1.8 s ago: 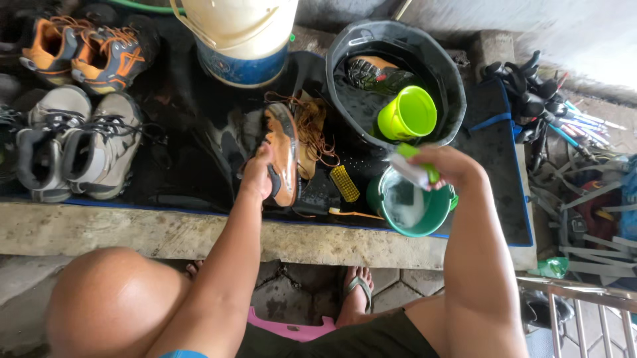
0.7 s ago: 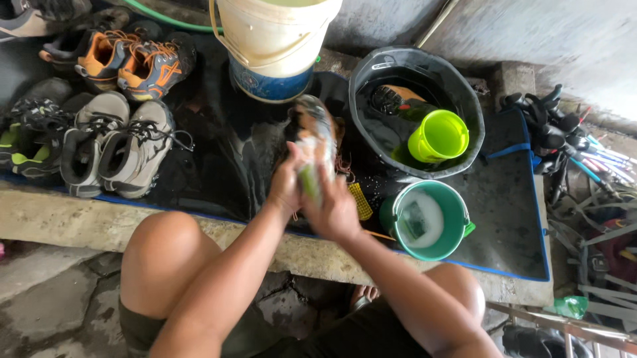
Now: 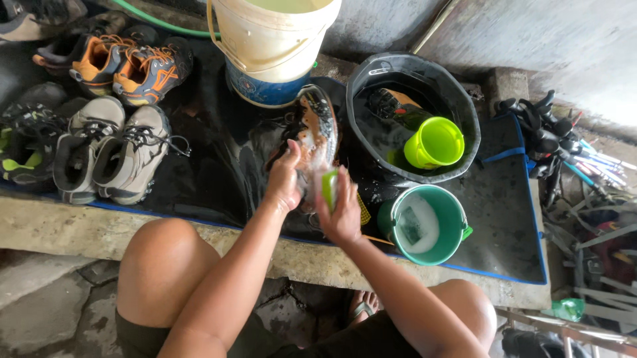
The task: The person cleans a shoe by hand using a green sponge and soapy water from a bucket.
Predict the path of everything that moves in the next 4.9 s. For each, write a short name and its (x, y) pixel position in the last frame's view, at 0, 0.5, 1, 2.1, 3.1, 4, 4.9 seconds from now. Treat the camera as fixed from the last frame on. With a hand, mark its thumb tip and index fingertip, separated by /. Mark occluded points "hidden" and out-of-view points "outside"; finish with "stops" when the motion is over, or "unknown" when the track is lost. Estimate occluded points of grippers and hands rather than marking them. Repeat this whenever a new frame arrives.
tan and black hiking shoe: (315, 144) (325, 167) (322, 185) (321, 203) (322, 168) (308, 153) (324, 181)
green scrub brush: (327, 188) (318, 188) (337, 178) (364, 142) (309, 193) (314, 199) (360, 145)
left hand: (299, 140)/(312, 144) (303, 161)/(330, 186) (318, 200)/(323, 198) (328, 211)/(322, 213) (280, 151)/(318, 177) (295, 153)/(305, 154) (334, 186)/(325, 188)
right hand: (318, 203)/(341, 174) (307, 207)/(329, 175) (323, 193)/(340, 164) (354, 151)/(377, 126) (305, 220)/(306, 190) (306, 221)/(317, 190) (356, 151)/(380, 129)

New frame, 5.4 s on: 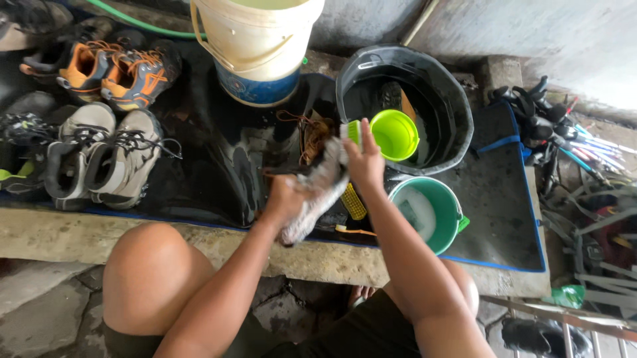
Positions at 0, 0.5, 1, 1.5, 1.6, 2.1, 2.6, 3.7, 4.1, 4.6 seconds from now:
tan and black hiking shoe: (315, 194) (313, 200) (312, 199) (316, 201) (316, 199) (306, 159) (291, 153) (299, 173) stops
green scrub brush: (351, 137) (355, 149) (351, 145) (348, 152) (354, 151) (321, 159) (325, 177) (346, 151) (342, 151) (323, 164)
left hand: (326, 204)/(315, 202) (323, 208)/(312, 209) (319, 208)/(307, 210) (316, 209)/(304, 209) (320, 207)/(307, 210) (299, 164)/(312, 180) (287, 163)/(294, 164) (303, 168)/(322, 175) (318, 183)/(317, 180) (303, 166)/(315, 169)
right hand: (341, 144)/(361, 122) (346, 162)/(365, 141) (339, 156)/(356, 135) (342, 166)/(356, 145) (349, 161)/(365, 146) (313, 176)/(337, 150) (317, 188)/(339, 166) (340, 163)/(361, 139) (337, 161)/(357, 137) (314, 181)/(335, 152)

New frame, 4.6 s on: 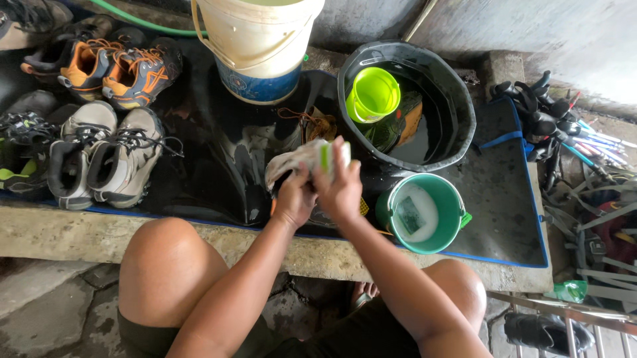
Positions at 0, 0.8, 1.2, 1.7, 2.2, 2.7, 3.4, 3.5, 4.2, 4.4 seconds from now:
tan and black hiking shoe: (298, 165) (299, 168) (303, 164) (300, 168) (306, 174) (312, 179) (311, 171) (307, 175) (303, 168) (302, 163)
green scrub brush: (326, 158) (343, 170) (338, 158) (310, 162) (326, 153) (338, 147) (313, 182) (320, 161) (325, 172) (317, 164)
left hand: (306, 161)/(318, 163) (324, 170)/(321, 166) (287, 149)/(312, 154) (269, 150)/(322, 148) (286, 156)/(333, 166) (287, 156)/(335, 161) (294, 157)/(322, 163) (294, 151)/(329, 158) (294, 154)/(323, 160) (307, 150)/(321, 161)
right hand: (317, 175)/(339, 146) (331, 184)/(361, 164) (329, 175)/(350, 151) (305, 177)/(307, 151) (316, 172)/(326, 143) (333, 160)/(344, 139) (303, 200)/(309, 170) (311, 179)/(319, 151) (315, 188)/(333, 158) (311, 182)/(322, 153)

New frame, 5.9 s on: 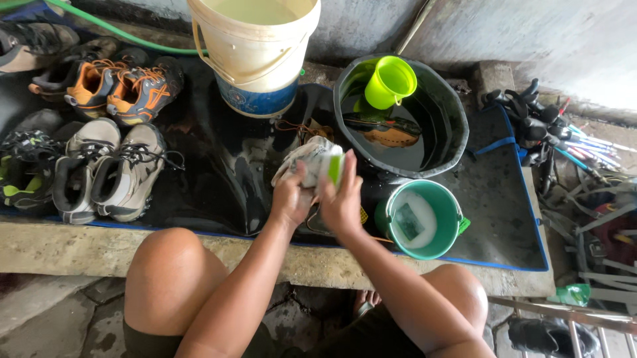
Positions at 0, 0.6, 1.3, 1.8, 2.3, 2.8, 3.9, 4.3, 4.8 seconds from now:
tan and black hiking shoe: (307, 165) (297, 170) (299, 167) (297, 167) (298, 168) (304, 173) (304, 182) (316, 194) (324, 200)
green scrub brush: (332, 168) (345, 153) (319, 181) (318, 176) (323, 168) (335, 159) (320, 182) (324, 169) (342, 161)
left hand: (307, 164)/(318, 162) (329, 200)/(336, 184) (324, 189)/(329, 170) (325, 192)/(328, 170) (320, 191)/(325, 170) (332, 197)/(334, 174) (305, 205)/(322, 185) (315, 226)/(321, 222) (306, 229)/(314, 230)
right hand: (322, 188)/(353, 160) (339, 166)/(356, 141) (319, 208)/(321, 170) (318, 198)/(322, 168) (317, 191)/(327, 163) (324, 179)/(342, 149) (316, 202)/(324, 169) (321, 188)/(327, 160) (336, 174)/(346, 154)

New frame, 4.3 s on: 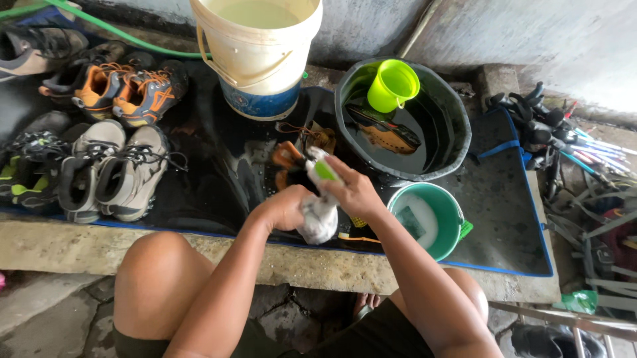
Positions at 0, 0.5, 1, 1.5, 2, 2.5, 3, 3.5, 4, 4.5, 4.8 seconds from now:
tan and black hiking shoe: (315, 196) (322, 202) (314, 197) (299, 173) (302, 175) (287, 175) (282, 173) (273, 177) (271, 177) (276, 174) (277, 171)
green scrub brush: (322, 171) (341, 164) (343, 162) (335, 175) (331, 170) (304, 210) (298, 208) (302, 194) (297, 193) (293, 182) (304, 200)
left hand: (313, 228)/(319, 224) (304, 231)/(313, 232) (303, 224)/(311, 219) (314, 195)/(299, 169) (289, 163)/(305, 162) (291, 178)/(296, 189) (284, 181)/(291, 187) (287, 186)/(283, 182) (286, 194)/(280, 181) (271, 179)/(288, 198) (280, 187)/(285, 201)
right hand: (319, 190)/(325, 163) (335, 177)/(345, 157) (334, 174)/(347, 151) (324, 191)/(339, 159) (321, 179)/(349, 155) (290, 225)/(311, 202) (284, 220)/(306, 198) (295, 205)/(308, 187) (289, 205)/(299, 185) (283, 197)/(296, 177) (296, 209)/(311, 193)

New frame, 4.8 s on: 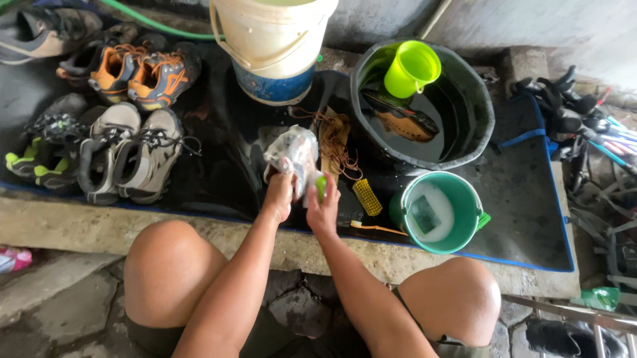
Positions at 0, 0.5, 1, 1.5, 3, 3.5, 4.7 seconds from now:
tan and black hiking shoe: (293, 157) (281, 164) (276, 172) (290, 167) (297, 163) (293, 162) (281, 148)
green scrub brush: (318, 187) (307, 195) (322, 197) (318, 172) (358, 158) (338, 157) (323, 155)
left hand: (295, 173)/(300, 187) (290, 162)/(294, 173) (291, 168)/(287, 179) (294, 156)/(301, 159) (291, 150)/(312, 151) (278, 143)/(305, 141) (280, 132)/(305, 146)
right hand: (311, 196)/(326, 180) (300, 204)/(315, 187) (317, 197)/(335, 184) (310, 182)/(325, 158) (352, 160)/(372, 144) (328, 171)/(347, 148) (318, 176)/(318, 155)

